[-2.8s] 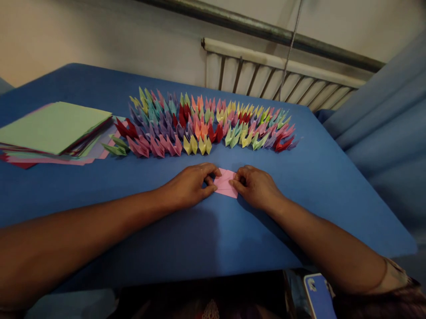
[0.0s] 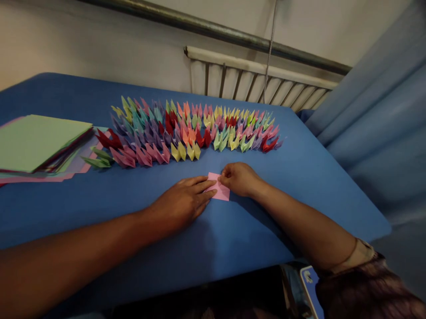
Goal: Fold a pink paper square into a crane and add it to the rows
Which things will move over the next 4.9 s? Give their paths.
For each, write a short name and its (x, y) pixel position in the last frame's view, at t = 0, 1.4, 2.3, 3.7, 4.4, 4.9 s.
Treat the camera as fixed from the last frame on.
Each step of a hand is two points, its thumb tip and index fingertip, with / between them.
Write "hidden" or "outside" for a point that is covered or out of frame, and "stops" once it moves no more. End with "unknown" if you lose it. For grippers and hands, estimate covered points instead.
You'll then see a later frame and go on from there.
pink origami paper: (219, 187) (219, 186) (220, 186) (218, 183) (216, 179) (215, 179)
left hand: (207, 201)/(218, 193) (208, 204)/(218, 192) (209, 199)/(217, 193) (215, 200)/(218, 194) (215, 197)/(218, 191) (214, 191)/(214, 192)
right hand: (221, 178)/(222, 182) (222, 186)/(230, 174) (222, 192)/(218, 178) (225, 199)/(222, 185) (219, 196)/(220, 184) (219, 193)/(222, 188)

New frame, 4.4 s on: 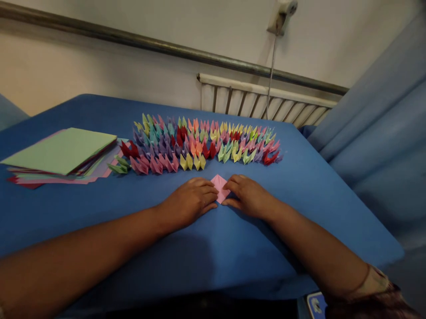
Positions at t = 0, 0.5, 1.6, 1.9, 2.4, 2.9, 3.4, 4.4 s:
left hand: (218, 205)/(221, 200) (217, 200)/(218, 201) (219, 202)/(222, 203) (218, 200)/(220, 202) (217, 196)/(219, 197) (214, 192)/(212, 196) (213, 196)/(222, 196) (213, 206)/(222, 193)
right hand: (222, 205)/(224, 194) (222, 202)/(225, 197) (224, 200)/(226, 198) (224, 202)/(225, 196) (225, 195)/(225, 197) (226, 190)/(229, 195) (227, 191)/(230, 193) (225, 190)/(233, 186)

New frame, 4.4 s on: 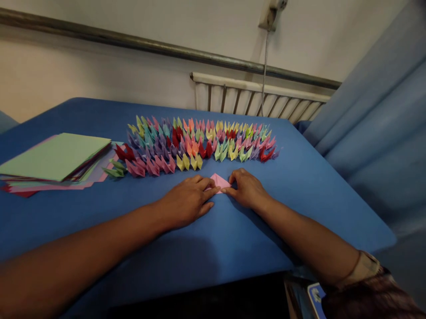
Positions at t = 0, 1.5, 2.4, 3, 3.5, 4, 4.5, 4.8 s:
pink origami paper: (220, 183) (215, 186) (215, 199) (212, 178) (212, 181) stops
left hand: (212, 205)/(220, 192) (210, 189)/(211, 175) (218, 188)/(213, 193) (208, 178)/(208, 183) (209, 180)/(208, 189) (216, 199)/(217, 188) (212, 190)/(213, 175) (216, 197)/(214, 177)
right hand: (223, 189)/(230, 184) (221, 185)/(217, 174) (214, 186)/(223, 195) (218, 183)/(219, 170) (221, 175)/(223, 189) (221, 174)/(221, 190) (221, 175)/(220, 187) (217, 179)/(220, 191)

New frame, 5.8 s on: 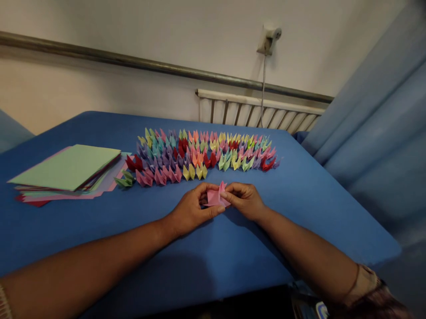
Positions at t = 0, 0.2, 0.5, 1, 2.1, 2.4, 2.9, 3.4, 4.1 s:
left hand: (225, 209)/(221, 192) (222, 199)/(221, 191) (215, 193)/(219, 191) (216, 192)/(214, 193) (212, 191)/(211, 189) (211, 189)/(208, 190) (206, 188)/(206, 187) (213, 191)/(210, 188) (211, 192)/(210, 193)
right hand: (220, 195)/(224, 200) (222, 193)/(225, 199) (225, 192)/(228, 199) (227, 186)/(231, 195) (225, 192)/(221, 178) (226, 192)/(220, 183) (229, 190)/(221, 185) (225, 196)/(215, 188) (230, 192)/(221, 192)

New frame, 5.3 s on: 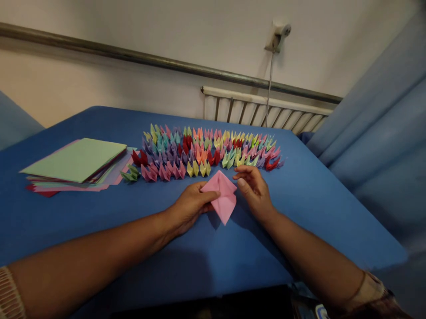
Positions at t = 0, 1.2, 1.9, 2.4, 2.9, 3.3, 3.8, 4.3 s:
left hand: (224, 194)/(224, 188) (220, 192)/(221, 189) (218, 188)/(213, 176) (213, 192)/(217, 180) (223, 189)/(222, 186) (221, 186)/(217, 183) (222, 191)/(219, 187) (221, 190)/(218, 189)
right hand: (237, 182)/(236, 175) (231, 199)/(226, 194) (233, 193)/(230, 191) (234, 191)/(229, 189) (236, 194)/(227, 190) (233, 193)/(229, 188) stops

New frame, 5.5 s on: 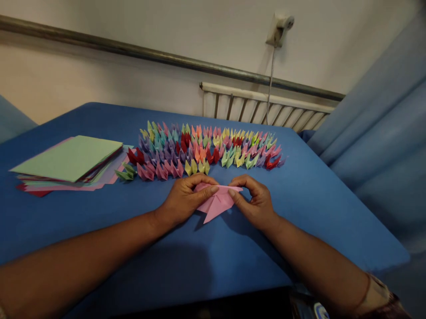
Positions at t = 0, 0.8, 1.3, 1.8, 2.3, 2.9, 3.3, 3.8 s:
pink origami paper: (217, 200) (216, 200) (213, 210) (212, 209) (215, 204) (216, 198) (217, 199) (215, 196)
left hand: (219, 188)/(218, 190) (219, 186)/(218, 187) (226, 200)/(223, 196) (226, 197)/(218, 198) (223, 195)/(219, 186) (221, 192)/(217, 186) (223, 193)/(216, 196) (221, 189)/(219, 200)
right hand: (231, 192)/(231, 191) (235, 190)/(231, 189) (230, 189)/(230, 193) (233, 187)/(233, 196) (233, 184)/(235, 191) (222, 196)/(224, 197) (228, 190)/(223, 190) (223, 194)/(225, 186)

